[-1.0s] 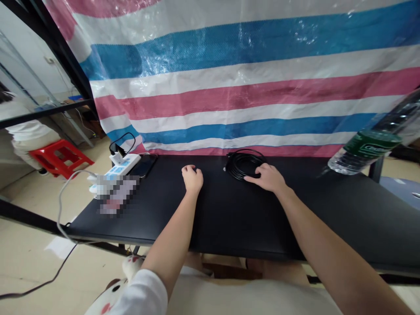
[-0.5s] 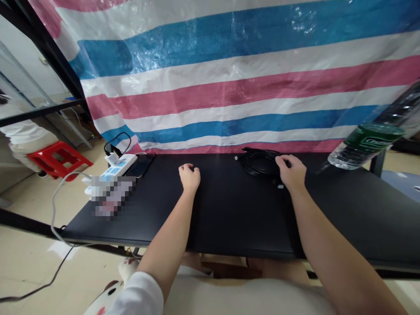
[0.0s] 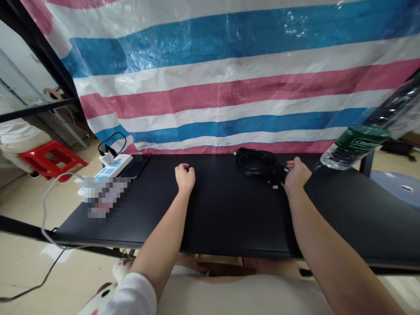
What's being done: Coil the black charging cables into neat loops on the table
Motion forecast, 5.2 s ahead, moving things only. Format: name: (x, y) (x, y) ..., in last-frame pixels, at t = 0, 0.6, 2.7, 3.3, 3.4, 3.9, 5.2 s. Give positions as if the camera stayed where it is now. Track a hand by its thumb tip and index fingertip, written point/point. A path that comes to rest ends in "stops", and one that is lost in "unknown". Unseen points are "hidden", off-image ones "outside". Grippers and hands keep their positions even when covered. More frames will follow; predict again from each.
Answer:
black charging cable: (259, 163) (260, 156) (226, 156) (226, 154) (226, 155) (237, 154) (238, 155)
left hand: (189, 169)/(189, 166) (193, 169)/(193, 166) (153, 161)/(156, 167) (187, 163)/(191, 157) (188, 161)/(191, 158) (175, 155)/(179, 160) (207, 163)/(208, 166)
right hand: (297, 155)/(286, 162) (274, 156)/(272, 160) (342, 152)/(322, 165) (251, 162)/(258, 161) (251, 161)/(255, 166) (296, 145)/(285, 159) (232, 172)/(249, 171)

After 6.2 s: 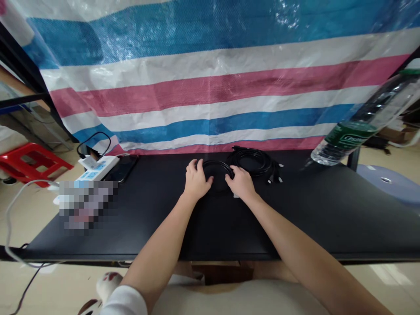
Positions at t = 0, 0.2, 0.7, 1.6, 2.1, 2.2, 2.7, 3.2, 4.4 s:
black charging cable: (218, 171) (214, 173) (198, 162) stops
black charging cable: hidden hidden hidden (249, 154) (237, 150) (237, 150) (230, 153) (212, 151) (227, 167)
left hand: (212, 178)/(205, 162) (222, 197)/(218, 177) (198, 174)/(201, 174) (207, 172)/(193, 159) (211, 169)/(212, 166) (206, 166)/(206, 169) (191, 154)/(189, 174) (142, 158)/(153, 171) (129, 164)/(129, 171)
right hand: (225, 174)/(225, 169) (226, 172)/(226, 174) (223, 175)/(223, 177) (261, 153)/(260, 158) (248, 159)/(243, 159) (255, 156)/(250, 155) (262, 158)/(262, 160) (264, 164)/(270, 157) (336, 164)/(334, 171)

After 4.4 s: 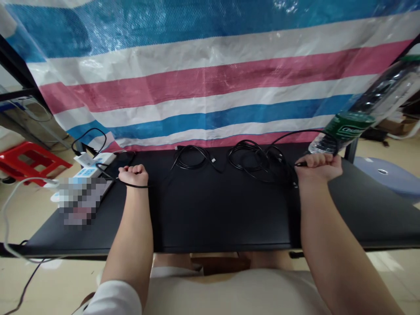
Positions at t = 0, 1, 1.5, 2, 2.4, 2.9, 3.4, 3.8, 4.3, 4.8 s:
black charging cable: (223, 161) (219, 149) (218, 149) (222, 151) (218, 155) (227, 150) (211, 158) (206, 167) (227, 146) (223, 149)
left hand: (124, 161)/(125, 167) (139, 153)/(140, 163) (166, 149)/(167, 154) (171, 148)/(172, 158) (183, 156)/(185, 164) (194, 158)/(195, 166) (207, 158)/(203, 168) (193, 155)/(195, 164) (184, 147)/(185, 164) (213, 159)/(207, 175)
right hand: (331, 155)/(328, 163) (337, 137)/(310, 159) (251, 152)/(268, 154) (264, 139)/(269, 153) (231, 164)/(247, 164) (240, 165)/(246, 157) (202, 189)/(213, 172) (193, 201)/(202, 173) (237, 145)/(243, 155) (251, 144)/(246, 163)

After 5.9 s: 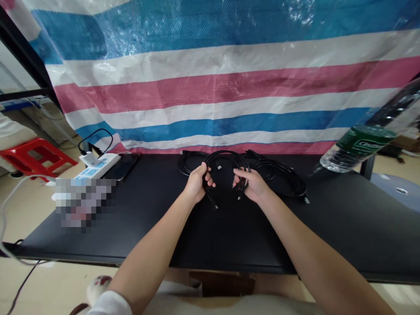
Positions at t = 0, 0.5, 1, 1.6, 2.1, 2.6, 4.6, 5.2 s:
black charging cable: (224, 166) (225, 168) (219, 169) (196, 163) stops
left hand: (207, 155)/(208, 170) (218, 162)/(204, 175) (210, 160)/(199, 171) (190, 163)/(178, 154) (197, 175)/(199, 171) (199, 176)/(204, 170) (203, 177)/(208, 167) (237, 188)/(236, 174)
right hand: (229, 170)/(237, 175) (228, 168)/(237, 172) (228, 175)/(229, 174) (212, 166)/(214, 169) (203, 162)/(213, 160) (247, 160)/(247, 162) (281, 167)/(285, 166) (278, 155)/(270, 157)

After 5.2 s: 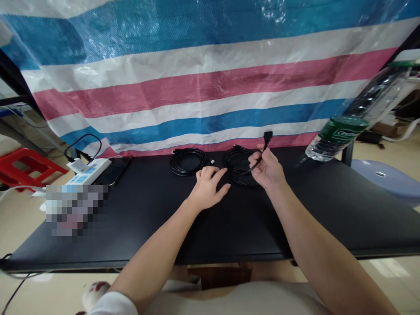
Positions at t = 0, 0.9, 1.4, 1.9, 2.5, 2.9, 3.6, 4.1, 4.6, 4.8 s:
black charging cable: (248, 164) (237, 161) (219, 146) (228, 148) (216, 147) (224, 148) (219, 146) (209, 151) (239, 149) (238, 150)
left hand: (227, 183)/(225, 170) (196, 158)/(196, 154) (139, 160)/(136, 162) (148, 161)/(141, 162) (175, 159)/(171, 157) (144, 150)/(144, 156) (138, 151)/(138, 159) (162, 161)/(158, 145) (154, 153)/(158, 163) (175, 158)/(172, 170)
right hand: (261, 148)/(255, 151) (265, 155)/(267, 155) (295, 142)/(294, 152) unknown

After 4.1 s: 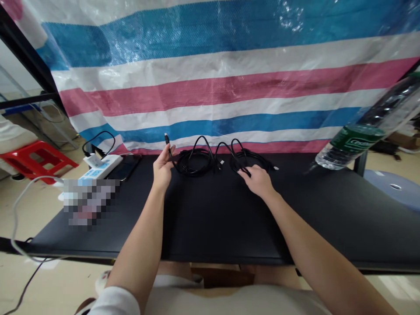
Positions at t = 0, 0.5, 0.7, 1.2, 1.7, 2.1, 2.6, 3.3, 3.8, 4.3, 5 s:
black charging cable: (219, 153) (249, 153) (248, 153) (245, 157) (231, 166) (228, 173) (220, 166) (194, 162) (195, 161) stops
left hand: (173, 160)/(170, 144) (166, 151)/(169, 162) (185, 158)/(182, 169) (201, 159)/(199, 163) (222, 173)/(213, 168) (222, 173)/(213, 175) (211, 160)/(200, 173) (195, 171)/(185, 158) (197, 172)/(203, 170) (196, 176)/(207, 169) (200, 174)/(208, 169)
right hand: (236, 169)/(242, 173) (310, 150)/(295, 162) (254, 162)/(274, 160) (275, 149)/(270, 163) (239, 166)/(249, 176) (232, 175)/(242, 182) (227, 173)/(233, 180) (204, 159)/(208, 163) (205, 168)/(204, 165) (261, 168)/(268, 167) unknown

